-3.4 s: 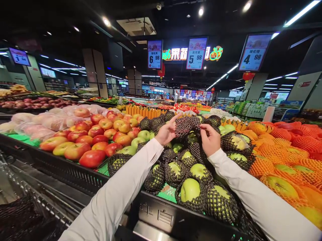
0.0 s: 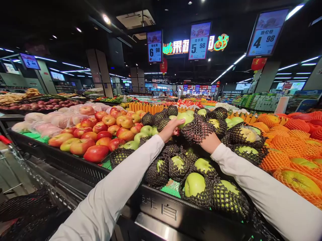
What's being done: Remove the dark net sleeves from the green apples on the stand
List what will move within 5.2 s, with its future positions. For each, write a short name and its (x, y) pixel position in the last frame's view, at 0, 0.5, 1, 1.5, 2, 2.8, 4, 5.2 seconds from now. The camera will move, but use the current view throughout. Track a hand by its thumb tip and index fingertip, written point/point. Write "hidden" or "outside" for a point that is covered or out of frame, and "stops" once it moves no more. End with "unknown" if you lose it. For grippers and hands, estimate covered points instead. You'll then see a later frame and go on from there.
dark foam net sleeve: (197, 129) (202, 128) (201, 130) (196, 128) (195, 129) (187, 122) (192, 123) (187, 110)
green apple: (185, 120) (192, 127) (197, 128) (195, 128) (193, 129) (184, 124) (190, 123) (187, 109)
left hand: (186, 121)/(186, 121) (191, 129)/(192, 124) (194, 131)/(188, 128) (191, 125)/(183, 123) (192, 128)/(182, 126) (179, 114)/(185, 123) (189, 123)/(190, 132) (188, 116)/(187, 107)
right hand: (190, 134)/(183, 130) (186, 132)/(181, 130) (188, 131)/(180, 128) (188, 133)/(184, 127) (187, 136)/(183, 132) (193, 127)/(191, 127) (190, 134)/(199, 110) (188, 147)/(186, 138)

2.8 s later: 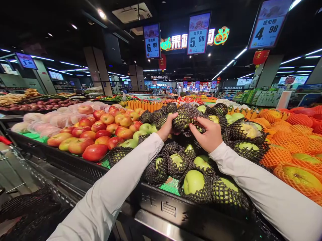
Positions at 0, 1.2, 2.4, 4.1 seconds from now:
dark foam net sleeve: (186, 119) (191, 120) (187, 107) hidden
green apple: (183, 120) (188, 120) (186, 107) hidden
left hand: (178, 111)/(184, 120) (188, 120)/(189, 129) (187, 113)/(187, 104) unknown
right hand: (191, 124)/(190, 124) (189, 131)/(198, 106) (187, 144)/(186, 135) (186, 138)/(186, 133)

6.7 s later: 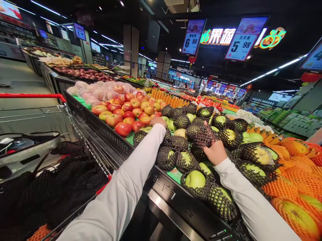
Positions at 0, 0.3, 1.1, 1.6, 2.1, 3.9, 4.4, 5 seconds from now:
dark foam net sleeve: (204, 135) (205, 139) (212, 140) (212, 139) (211, 139) (197, 127) (196, 128) (199, 135)
green apple: hidden (171, 109) (206, 134) (208, 136) (209, 136) (201, 125) (199, 128) (202, 136)
left hand: (172, 118)/(165, 118) (173, 105)/(169, 105) (208, 132)/(205, 131) (208, 131)/(209, 130) (208, 143)/(200, 138) (191, 117)/(200, 121) (192, 116)/(200, 123) (199, 126)/(204, 133)
right hand: (201, 145)/(203, 150) (200, 144)/(200, 145) (195, 141)/(195, 135) (198, 140)/(201, 135) (203, 140)/(202, 136) (205, 137)/(210, 127) (208, 141)/(206, 139) (208, 141)/(212, 136)

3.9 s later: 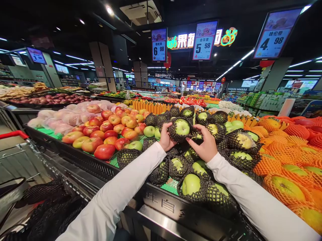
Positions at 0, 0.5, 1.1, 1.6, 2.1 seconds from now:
dark foam net sleeve: (180, 131) (180, 131) (184, 137) (143, 112) hidden
green apple: (181, 129) (180, 131) (185, 139) (142, 113) hidden
left hand: (172, 122)/(182, 123) (173, 121)/(183, 125) (181, 129)/(189, 134) (155, 114)/(136, 107) (155, 135)/(145, 123)
right hand: (189, 138)/(192, 128) (194, 141)/(191, 140) (195, 140)/(196, 135) (186, 145)/(187, 129) (184, 145)/(184, 133)

